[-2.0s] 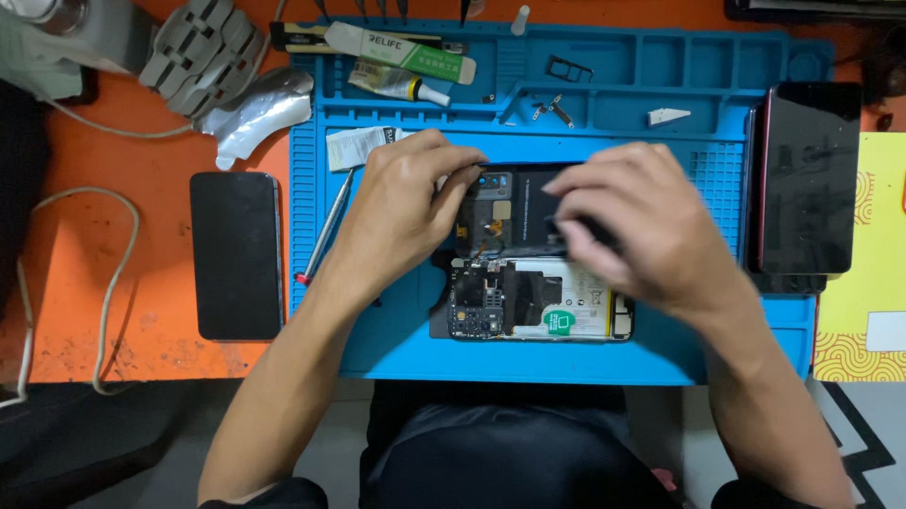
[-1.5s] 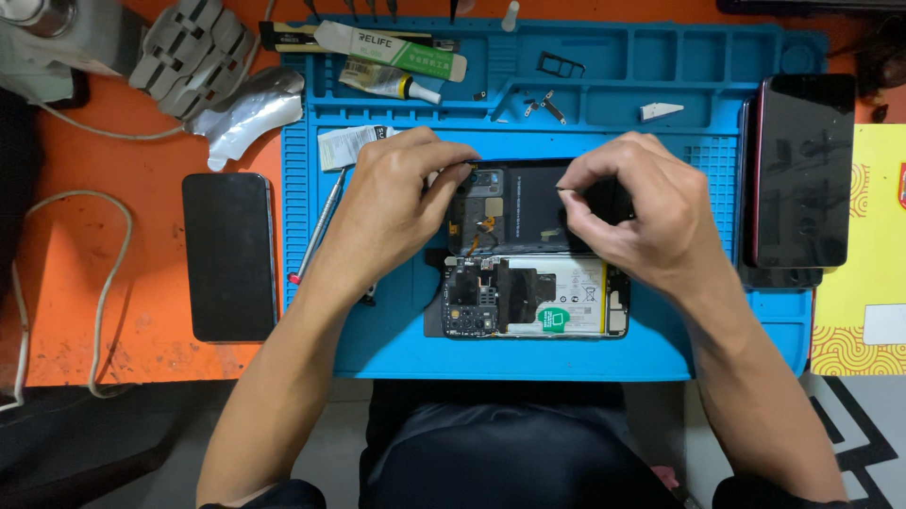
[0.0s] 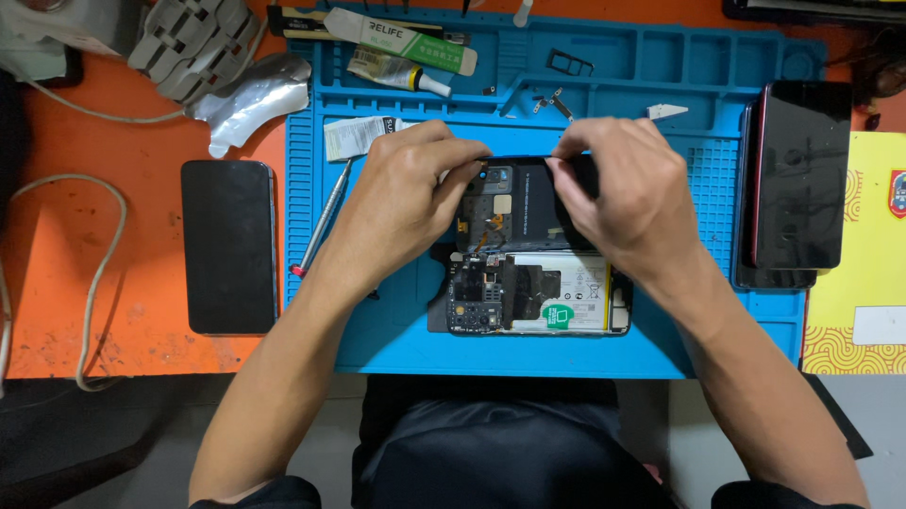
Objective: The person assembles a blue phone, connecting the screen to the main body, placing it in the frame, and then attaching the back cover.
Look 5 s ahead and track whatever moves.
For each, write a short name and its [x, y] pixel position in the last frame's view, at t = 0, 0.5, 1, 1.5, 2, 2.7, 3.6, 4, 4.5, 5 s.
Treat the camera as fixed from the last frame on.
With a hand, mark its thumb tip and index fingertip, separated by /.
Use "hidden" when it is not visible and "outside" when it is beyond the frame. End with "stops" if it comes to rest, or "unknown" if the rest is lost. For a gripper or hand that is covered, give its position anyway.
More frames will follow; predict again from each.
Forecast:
phone body with screen and battery: [539, 294] [539, 294] [539, 294] [539, 294] [539, 294] [543, 298] [562, 286] [528, 279] [506, 239] [504, 235]
blue phone back cover: [541, 205] [542, 205] [542, 207] [540, 244] [535, 266] [539, 236] [551, 217] [579, 227] [589, 237] [590, 234]
left hand: [480, 170]/[489, 158] [480, 170]/[492, 158] [487, 176]/[499, 161] [458, 226]/[487, 232] [457, 309]/[441, 298] [483, 328]/[478, 286] [560, 308]/[523, 277] [521, 272]/[488, 243] [529, 235]/[489, 184] [516, 267]/[474, 163]
right hand: [555, 160]/[565, 151] [554, 159]/[575, 150] [564, 172]/[571, 167] [573, 255]/[567, 249] [535, 304]/[537, 300] [560, 248]/[561, 243] [577, 188]/[580, 199] [620, 218]/[620, 227] [621, 233]/[648, 223] [627, 230]/[659, 204]

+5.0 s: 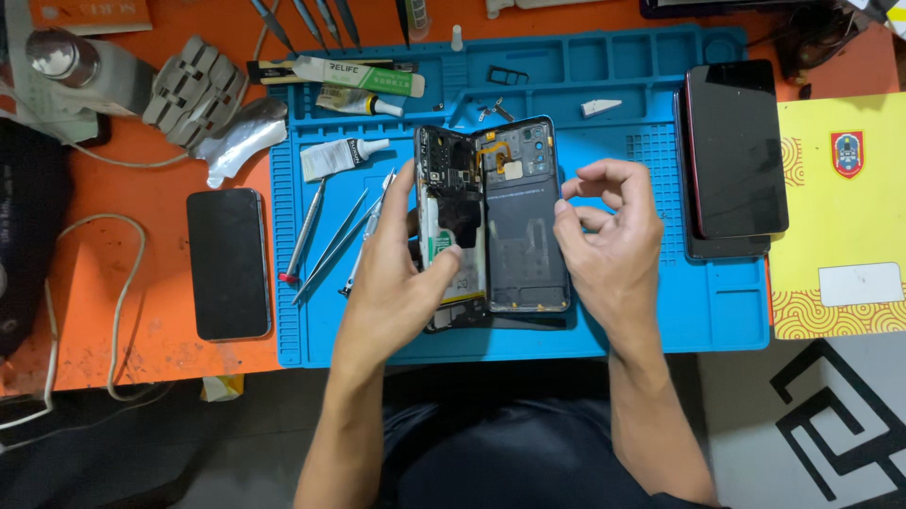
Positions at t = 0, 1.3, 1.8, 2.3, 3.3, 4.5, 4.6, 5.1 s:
phone body with screen and battery: [453, 226] [493, 184] [453, 191] [439, 194] [434, 196] [445, 234] [445, 232] [442, 215]
blue phone back cover: [525, 216] [519, 223] [502, 237] [497, 236] [489, 242] [492, 278] [489, 277] [485, 270]
left hand: [458, 251]/[417, 166] [451, 247]/[480, 141] [440, 239]/[444, 170] [424, 242]/[431, 162] [419, 244]/[425, 167] [446, 246]/[457, 193] [439, 244]/[452, 195] [436, 253]/[442, 189]
right hand: [563, 211]/[585, 183] [531, 255]/[550, 217] [535, 262]/[545, 223] [530, 262]/[538, 226] [527, 264]/[534, 227] [514, 363]/[527, 296] [522, 345]/[528, 289] [505, 291]/[510, 274]

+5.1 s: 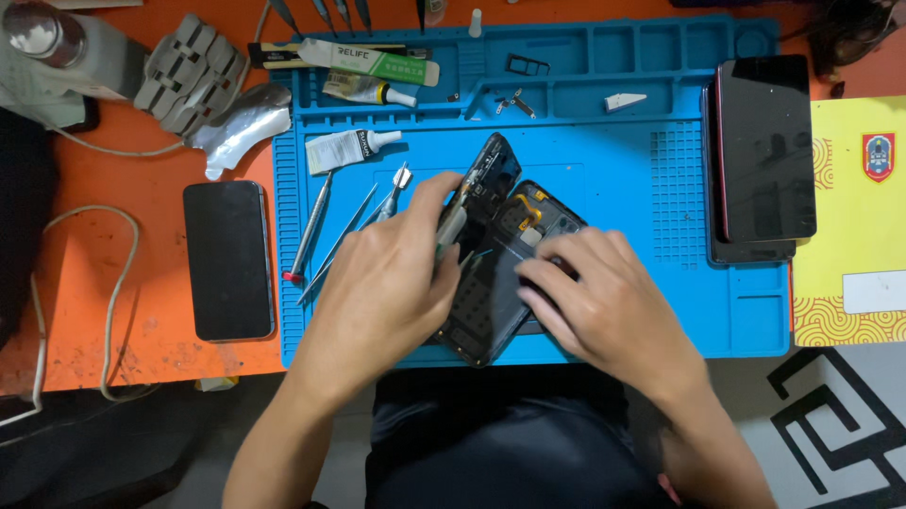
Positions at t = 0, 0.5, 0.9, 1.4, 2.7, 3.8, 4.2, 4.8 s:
phone body with screen and battery: [460, 219] [455, 221] [492, 217] [495, 218] [494, 217] [515, 206] stops
blue phone back cover: [503, 276] [488, 291] [512, 275] stops
left hand: [452, 259]/[460, 191] [452, 257]/[457, 192] [461, 272]/[486, 210] [468, 265]/[490, 208] [469, 262]/[487, 206] [471, 268]/[500, 207] stops
right hand: [521, 298]/[527, 279] [493, 260]/[510, 279] [558, 267]/[561, 269] [575, 295]/[552, 272] [568, 286]/[547, 274] [569, 290]/[561, 286] [567, 290]/[570, 283] [561, 294]/[560, 285]

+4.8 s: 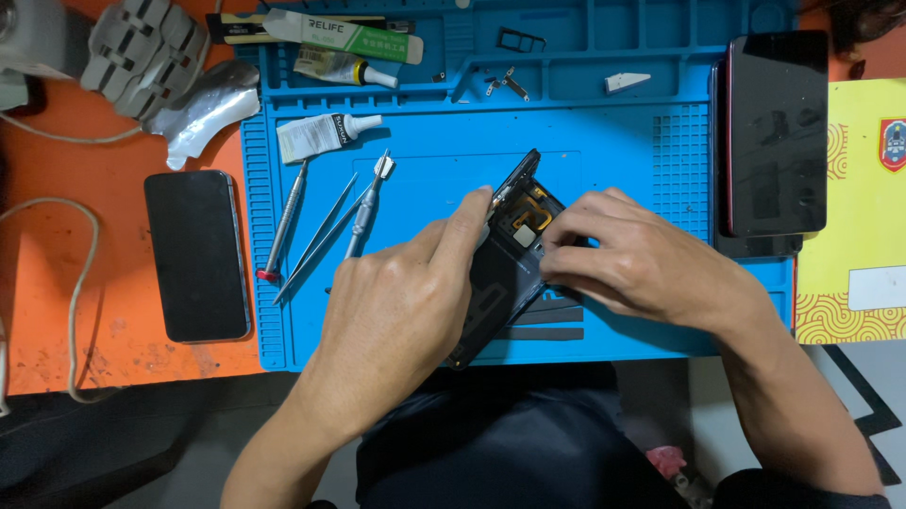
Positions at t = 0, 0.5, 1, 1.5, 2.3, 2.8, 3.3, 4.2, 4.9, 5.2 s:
phone body with screen and battery: [500, 201] [501, 201] [499, 200] [497, 201] [499, 201] [497, 201] [497, 201] [495, 201] [471, 228] [478, 258]
left hand: [456, 267]/[483, 199] [449, 272]/[483, 199] [451, 272]/[481, 198] [451, 269]/[483, 198] [449, 276]/[480, 197] [455, 271]/[480, 199] [452, 269]/[481, 198] [453, 270]/[480, 197] [466, 287]/[466, 219] [464, 317]/[474, 223]
right hand: [553, 291]/[552, 283] [565, 280]/[557, 287] [580, 269]/[553, 284] [573, 273]/[551, 293] [557, 295]/[558, 289] [553, 293]/[557, 291] [551, 291]/[554, 293] [554, 298]/[554, 291] [555, 296]/[559, 277] [586, 279]/[593, 262]

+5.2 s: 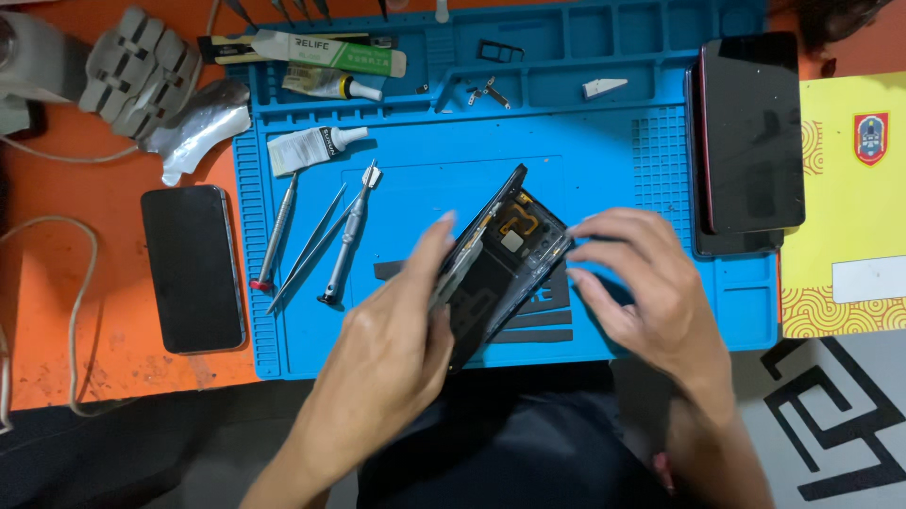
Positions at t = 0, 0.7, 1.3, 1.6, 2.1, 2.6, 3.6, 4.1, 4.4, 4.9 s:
phone body with screen and battery: [459, 262] [490, 273] [489, 274] [492, 273] [485, 274] [483, 271] [485, 271] [487, 271] [508, 298] [534, 319]
blue phone back cover: [498, 280] [520, 298] [518, 297] [523, 297] [519, 301] [520, 301] [521, 304] [524, 305] [541, 337] [544, 344]
left hand: [448, 319]/[453, 227] [476, 337]/[483, 310] [474, 343]/[490, 329] [483, 344]/[499, 320] [464, 342]/[497, 317] [457, 353]/[497, 314] [471, 357]/[510, 317] [482, 363]/[503, 328] [481, 390]/[500, 359] [493, 389]/[497, 340]
right hand: [568, 279]/[574, 262] [579, 265]/[566, 243] [570, 274]/[571, 239] [576, 271]/[577, 233] [570, 272]/[568, 235] [570, 273]/[563, 242] [529, 317]/[555, 237] [584, 272]/[574, 244] [603, 309]/[569, 251] [621, 323]/[592, 295]

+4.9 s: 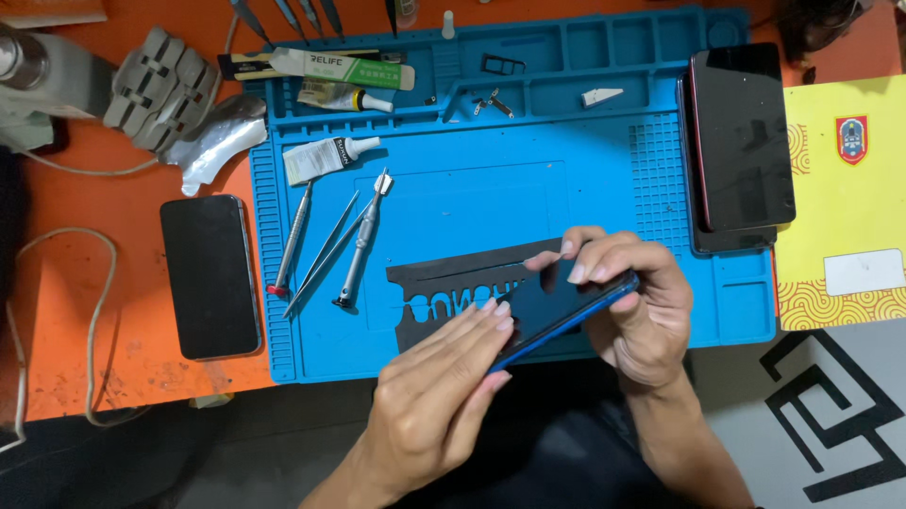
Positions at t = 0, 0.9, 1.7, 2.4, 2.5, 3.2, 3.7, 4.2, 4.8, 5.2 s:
phone body with screen and battery: [545, 311] hidden hidden hidden hidden hidden hidden [568, 261] [569, 290] [548, 299]
blue phone back cover: [555, 334] [539, 314] [546, 282] [504, 322] [506, 314] [523, 300] [560, 268] [584, 264] [582, 321] [561, 332]
left hand: [507, 379]/[510, 332] [475, 389]/[448, 406] [513, 371]/[480, 395] [476, 317]/[450, 358] [466, 305]/[451, 351] [521, 341]/[481, 370] [573, 400]/[511, 409] [578, 388]/[521, 402] [502, 368]/[518, 330] [508, 365]/[498, 338]
right hand: [628, 311]/[599, 287] [653, 238]/[622, 280] [675, 231]/[628, 255] [537, 326]/[509, 298] [541, 320]/[514, 294] [561, 300]/[531, 276] [599, 276]/[565, 238] [605, 264]/[578, 284] [618, 327]/[656, 265] [593, 343]/[639, 296]

